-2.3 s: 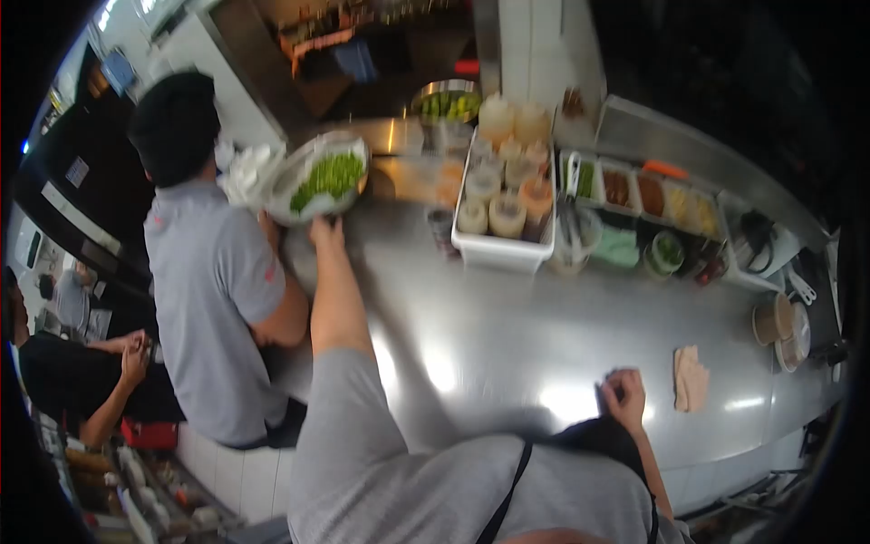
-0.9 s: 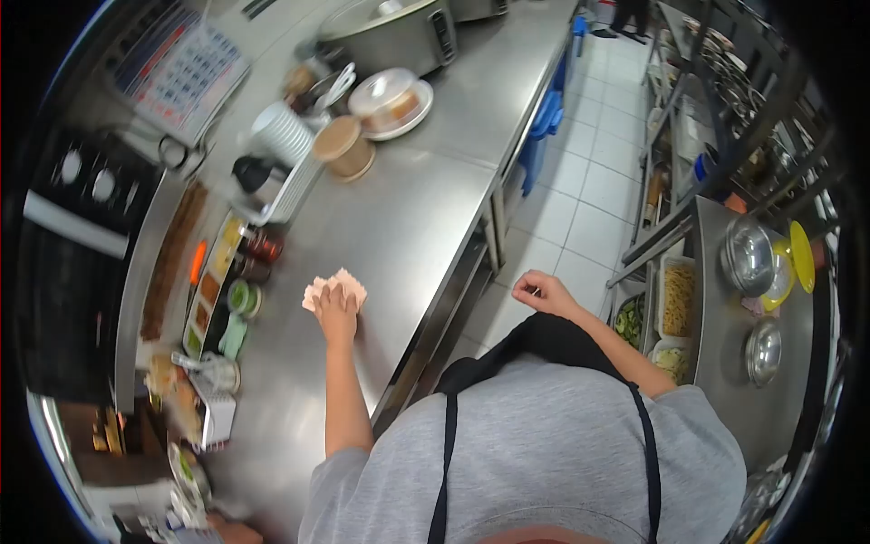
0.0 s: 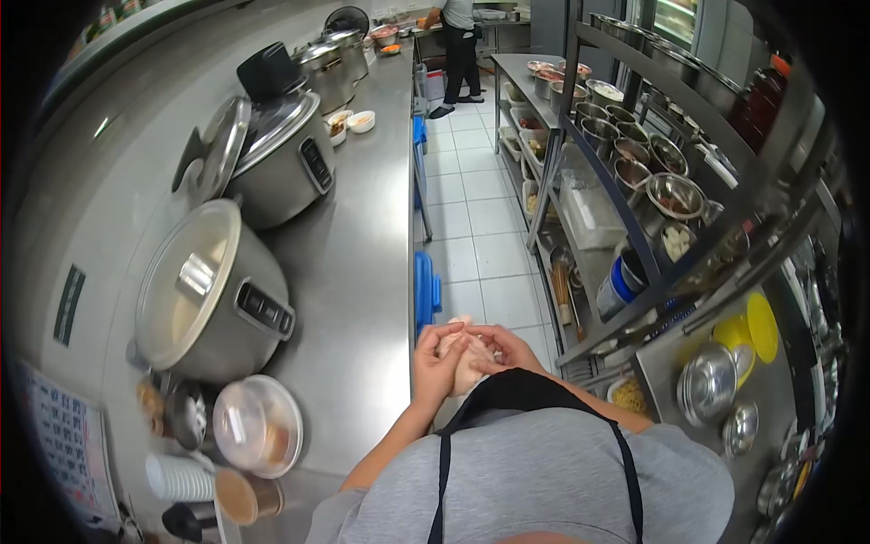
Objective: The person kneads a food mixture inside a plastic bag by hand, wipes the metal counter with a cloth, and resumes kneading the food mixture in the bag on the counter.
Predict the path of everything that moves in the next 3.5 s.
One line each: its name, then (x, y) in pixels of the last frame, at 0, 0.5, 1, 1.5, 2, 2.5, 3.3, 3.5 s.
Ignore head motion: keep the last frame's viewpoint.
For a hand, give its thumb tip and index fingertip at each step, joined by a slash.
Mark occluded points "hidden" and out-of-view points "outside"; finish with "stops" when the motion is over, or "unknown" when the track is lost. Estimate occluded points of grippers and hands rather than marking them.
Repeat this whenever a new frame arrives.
peach cleaning cloth: (465, 358) (357, 205) hidden hidden hidden hidden hidden hidden
left hand: (464, 338)/(460, 326) (379, 219)/(354, 198) (377, 9)/outside (406, 87)/(400, 82) (412, 112)/(406, 113) (424, 99)/(419, 101) (401, 72)/(397, 74) (398, 62)/(395, 64)
right hand: (470, 369)/(464, 335) (487, 185)/(482, 185) (475, 144)/(474, 146) (468, 96)/(468, 99) (479, 96)/(482, 99) (441, 55)/(441, 57) (395, 15)/(392, 16) (378, 19)/(376, 20)

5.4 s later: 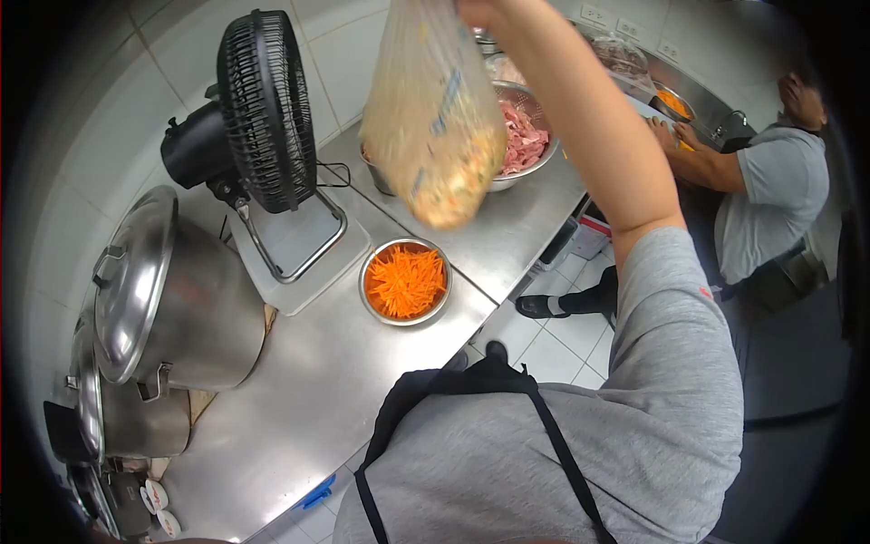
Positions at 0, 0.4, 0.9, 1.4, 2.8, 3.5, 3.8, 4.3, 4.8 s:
clear plastic bag of food mixture: (434, 136) (320, 330) (282, 383) (302, 370) (274, 399) (290, 425) (289, 434) (276, 428) (283, 418)
right hand: outside (168, 298)/(187, 293) (314, 377)/(300, 335) (306, 359)/(295, 336) (257, 417)/(221, 415) (269, 438)/(243, 438) (274, 442)/(243, 438) (261, 442)/(232, 435) (264, 428)/(238, 427)

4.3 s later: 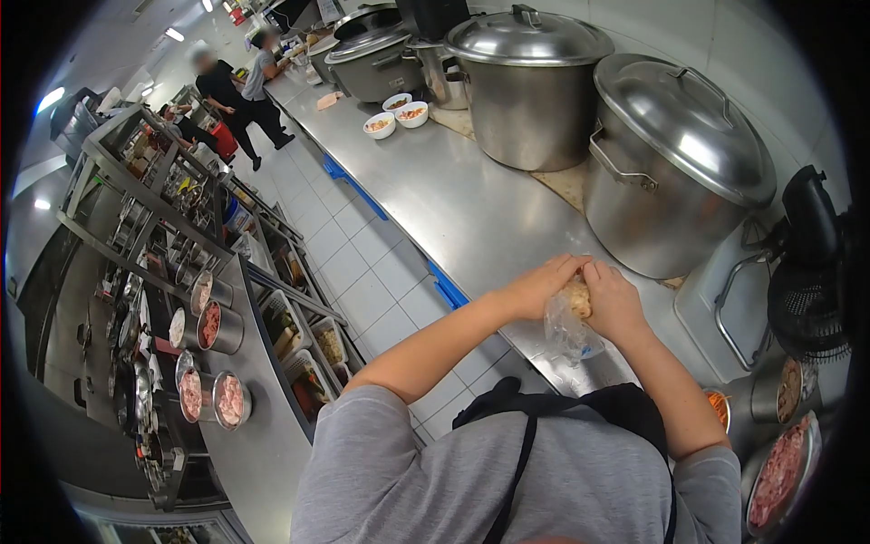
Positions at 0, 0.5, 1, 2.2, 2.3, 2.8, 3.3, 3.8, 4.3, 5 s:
clear plastic bag of food mixture: (575, 306) (586, 315) (583, 309) (621, 287) (624, 294) (622, 301) (617, 306) (619, 290) stops
left hand: (572, 313)/(589, 258) (580, 313)/(590, 282) (577, 306)/(586, 277) (610, 240)/(620, 228) (623, 246)/(634, 234) (603, 298)/(619, 248) (577, 308)/(586, 248) (586, 392)/(601, 343) (639, 413)/(661, 397) (584, 245)/(584, 225)
right hand: (582, 308)/(588, 273) (598, 313)/(601, 284) (588, 307)/(588, 272) (631, 310)/(647, 281) (636, 316)/(656, 280) (637, 327)/(656, 290) (636, 319)/(650, 293) (634, 307)/(655, 291) (641, 310)/(666, 292) (615, 406)/(645, 384)

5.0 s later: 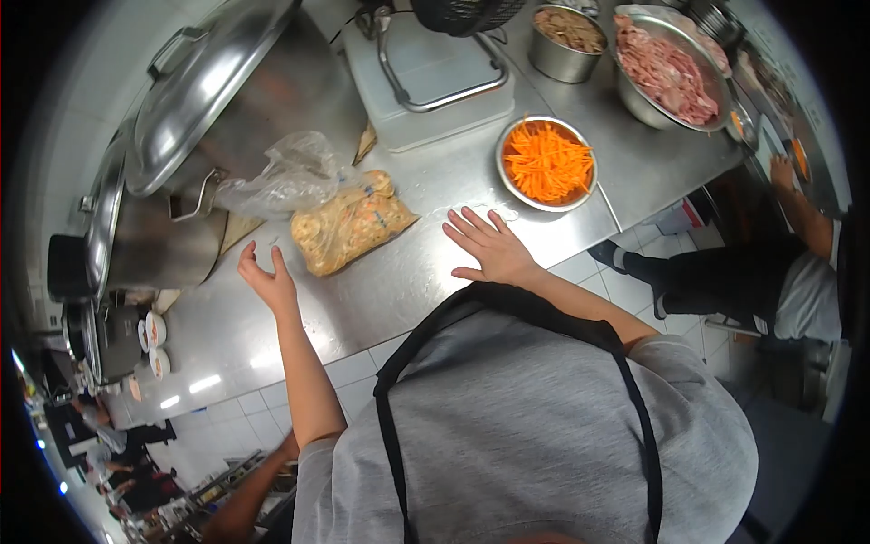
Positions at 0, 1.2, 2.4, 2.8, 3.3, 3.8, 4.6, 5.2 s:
clear plastic bag of food mixture: (345, 218) (370, 241) (379, 220) (400, 242) (402, 240) (387, 217) (393, 224) (401, 231)
left hand: (275, 250)/(256, 244) (347, 267)/(315, 243) (356, 216)/(343, 228) (380, 258)/(367, 232) (383, 254)/(357, 223) (400, 269)/(407, 236) (395, 247)/(373, 207) (398, 260)/(385, 204)
right hand: (458, 272)/(450, 226) (368, 217)/(357, 172) (405, 218)/(401, 185) (416, 230)/(423, 183) (423, 234)/(438, 176) (432, 226)/(413, 190) (415, 231)/(420, 184) (423, 245)/(411, 189)

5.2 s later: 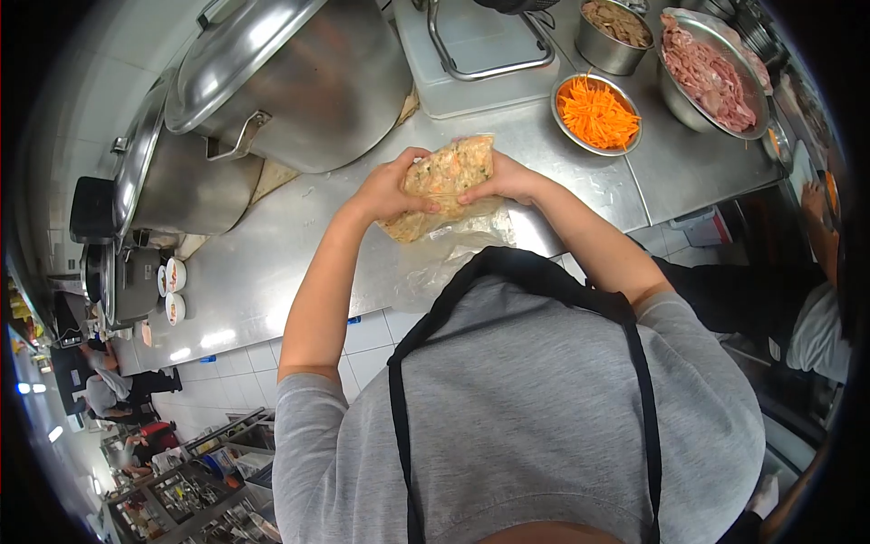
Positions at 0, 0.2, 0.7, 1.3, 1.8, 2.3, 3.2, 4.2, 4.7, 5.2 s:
clear plastic bag of food mixture: (440, 188) (439, 188) (432, 180) (431, 169) (430, 166) (427, 165) (427, 157) (447, 166) (444, 160) (444, 156)
left hand: (435, 212)/(427, 157) (438, 209)/(428, 157) (408, 194)/(367, 157) (429, 182)/(406, 158) (424, 188)/(396, 168) (418, 181)/(391, 162) (419, 170)/(391, 158) (406, 175)/(421, 159) (413, 170)/(418, 152) (434, 171)/(412, 161)
right hand: (462, 200)/(455, 146) (457, 206)/(442, 160) (464, 196)/(456, 144) (451, 188)/(458, 138) (455, 186)/(459, 131) (456, 185)/(452, 136) (450, 167)/(458, 126) (489, 155)/(463, 141) (466, 155)/(453, 133) (449, 148)/(465, 112)

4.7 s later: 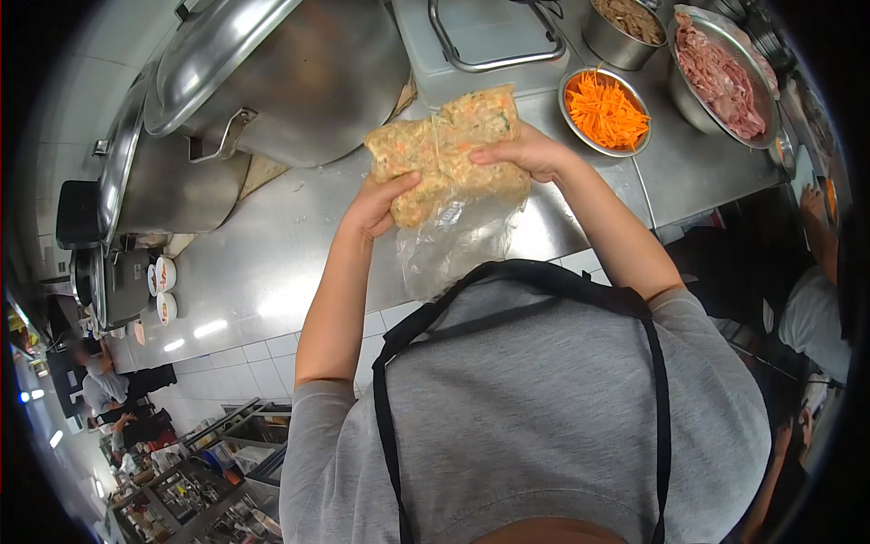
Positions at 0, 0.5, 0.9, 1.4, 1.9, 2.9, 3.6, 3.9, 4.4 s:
clear plastic bag of food mixture: (449, 160) (445, 152) (451, 162) (438, 189) (434, 189) (422, 190) (411, 198) stops
left hand: (415, 171)/(419, 149) (435, 170)/(411, 157) (442, 151)/(405, 93) (441, 195)/(453, 127) (436, 208)/(475, 131) (423, 190)/(412, 123) (397, 177)/(405, 132) (397, 175)/(409, 136) (396, 168)/(406, 133)
right hand: (474, 158)/(458, 130) (452, 145)/(468, 104) (482, 180)/(496, 140) (468, 196)/(480, 160) (446, 209)/(458, 162) (444, 186)/(437, 137) (432, 167)/(421, 131) (430, 166)/(421, 137) (426, 162)/(416, 136)

